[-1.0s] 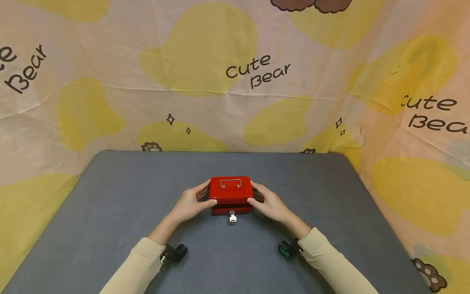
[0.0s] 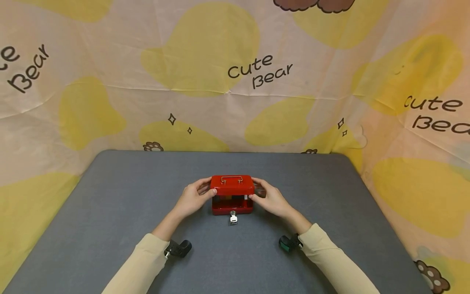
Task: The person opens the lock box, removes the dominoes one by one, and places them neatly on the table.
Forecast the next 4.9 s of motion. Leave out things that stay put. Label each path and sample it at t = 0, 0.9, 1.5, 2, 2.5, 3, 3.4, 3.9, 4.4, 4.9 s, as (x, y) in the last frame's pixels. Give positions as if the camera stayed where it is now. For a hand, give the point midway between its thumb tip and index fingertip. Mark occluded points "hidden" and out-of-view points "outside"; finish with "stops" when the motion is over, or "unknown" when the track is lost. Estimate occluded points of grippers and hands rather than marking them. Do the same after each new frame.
left hand: (212, 185) (211, 180) (210, 175) (208, 171) (209, 169) (209, 169) (209, 169) (209, 170) (208, 176) (209, 188)
right hand: (248, 187) (247, 181) (247, 175) (248, 171) stops

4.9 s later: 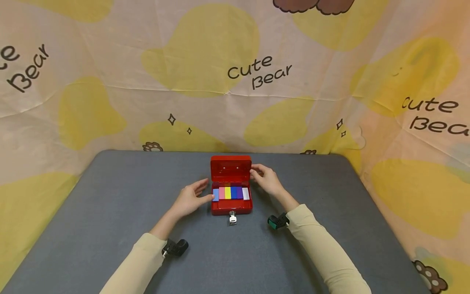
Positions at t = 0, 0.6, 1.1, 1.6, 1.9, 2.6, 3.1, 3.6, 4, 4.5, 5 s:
left hand: (209, 188) (212, 195) stops
right hand: (247, 170) (247, 169) (247, 169) (247, 170) (248, 171) (248, 177) (235, 180) (222, 185) (218, 188) (215, 192) (212, 194)

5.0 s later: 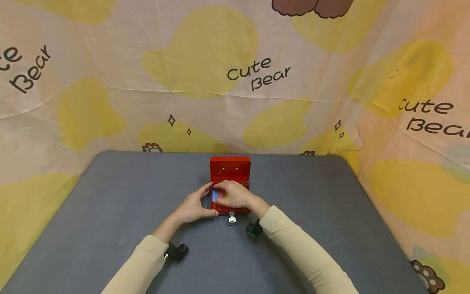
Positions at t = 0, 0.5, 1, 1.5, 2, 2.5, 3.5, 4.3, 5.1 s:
light blue domino: (215, 195) (215, 196) (215, 197) (215, 198) (215, 198) (215, 198) (215, 199) (217, 195) (232, 189)
right hand: (212, 194) (212, 196) (211, 195) (211, 198) (211, 199) (211, 200) (211, 199) (213, 196) (227, 190)

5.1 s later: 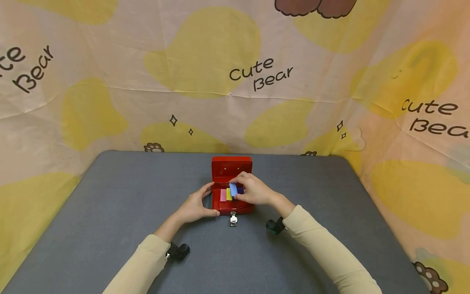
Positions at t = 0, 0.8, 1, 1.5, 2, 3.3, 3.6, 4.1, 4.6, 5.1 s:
light blue domino: (234, 189) (254, 187) (257, 187) (261, 189) stops
right hand: (229, 190) (250, 187) (253, 187) (258, 188) (259, 190) (258, 187) (255, 184) (248, 184) (234, 186) (225, 190)

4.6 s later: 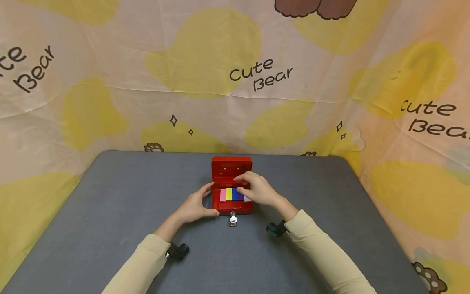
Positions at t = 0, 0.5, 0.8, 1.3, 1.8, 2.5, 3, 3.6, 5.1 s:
right hand: (233, 187) (225, 190) (222, 192) (219, 194) (218, 195) stops

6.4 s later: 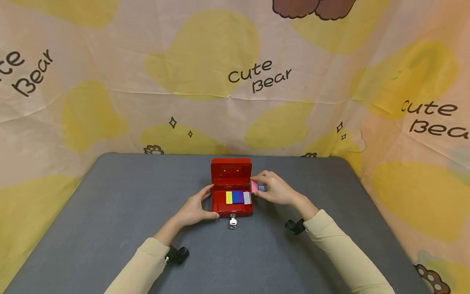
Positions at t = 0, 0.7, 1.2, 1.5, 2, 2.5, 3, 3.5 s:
pink domino: (254, 187) (266, 188) stops
right hand: (250, 187) (263, 187) (265, 189) (265, 190) (264, 191) (264, 191) (264, 191) (264, 187)

